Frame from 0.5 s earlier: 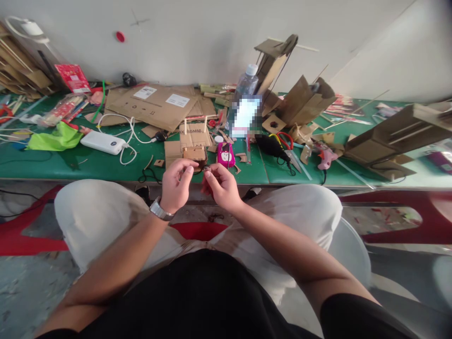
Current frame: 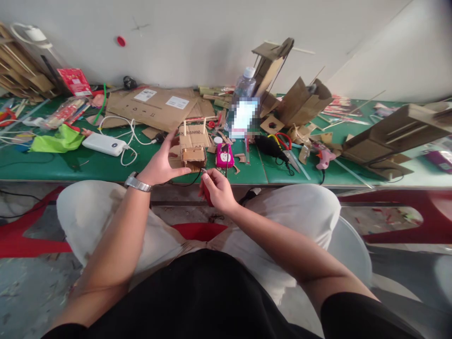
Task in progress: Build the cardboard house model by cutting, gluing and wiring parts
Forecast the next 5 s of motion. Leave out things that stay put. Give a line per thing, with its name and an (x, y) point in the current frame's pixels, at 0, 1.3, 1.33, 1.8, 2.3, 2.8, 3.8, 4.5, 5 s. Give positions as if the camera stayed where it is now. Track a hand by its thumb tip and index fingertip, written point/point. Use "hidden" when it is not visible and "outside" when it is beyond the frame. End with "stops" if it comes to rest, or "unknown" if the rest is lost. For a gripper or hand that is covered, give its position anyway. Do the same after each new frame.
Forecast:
cardboard house model with wooden sticks: (194, 151) (188, 146) (188, 146) (195, 145) (198, 144) (201, 144) (197, 147) (187, 140) (182, 140)
red utility knife: (206, 190) (210, 185) (210, 185) (210, 182) (211, 181) (211, 180) (209, 169) (209, 160) (212, 165)
left hand: (190, 170)/(179, 130) (192, 156)/(174, 133) (192, 156)/(175, 133) (198, 161)/(181, 136) (201, 165)/(184, 139) (204, 168)/(186, 139) (200, 161)/(183, 140) (183, 154)/(171, 136) (177, 152)/(173, 137)
right hand: (202, 173)/(204, 180) (202, 173)/(211, 172) (202, 172)/(211, 172) (203, 169)/(210, 171) (204, 167)/(209, 170) (206, 164)/(208, 168) (202, 169)/(205, 159) (206, 164)/(201, 150) (211, 166)/(197, 157)

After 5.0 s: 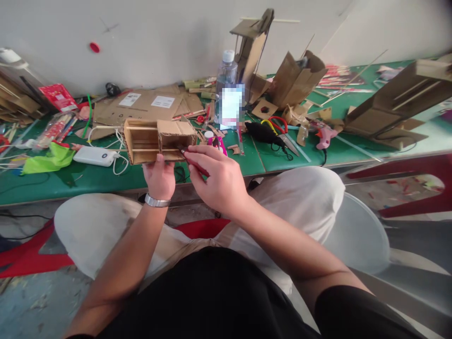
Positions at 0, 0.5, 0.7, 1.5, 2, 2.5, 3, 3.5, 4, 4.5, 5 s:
cardboard house model with wooden sticks: (160, 141) (171, 143) (171, 144) (172, 144) (173, 144) (172, 144) (168, 144) (163, 144) stops
red utility knife: (196, 163) (203, 163) (203, 163) (204, 160) (205, 163) (205, 160) (205, 159) (198, 166) stops
left hand: (161, 155)/(156, 140) (175, 162)/(156, 139) (176, 163)/(155, 138) (176, 162)/(155, 140) (177, 163)/(158, 144) (173, 161)/(158, 141) (169, 159)/(163, 146) (164, 158)/(172, 150) stops
right hand: (195, 164)/(179, 157) (199, 163)/(189, 161) (198, 163)/(189, 160) (202, 162)/(193, 159) (200, 163)/(191, 160) (199, 161)/(192, 156) (200, 159)/(193, 154) (194, 164)/(183, 161) (189, 166)/(179, 161) stops

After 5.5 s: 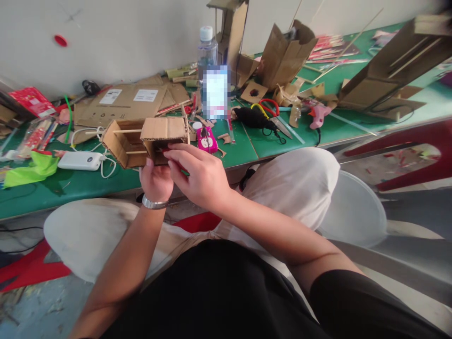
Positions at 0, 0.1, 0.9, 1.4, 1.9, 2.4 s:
right hand: (171, 161)/(162, 156) (170, 162)/(161, 156) (174, 161)/(164, 161) (172, 165)/(164, 164) (176, 165)/(168, 165) (177, 162)/(168, 161)

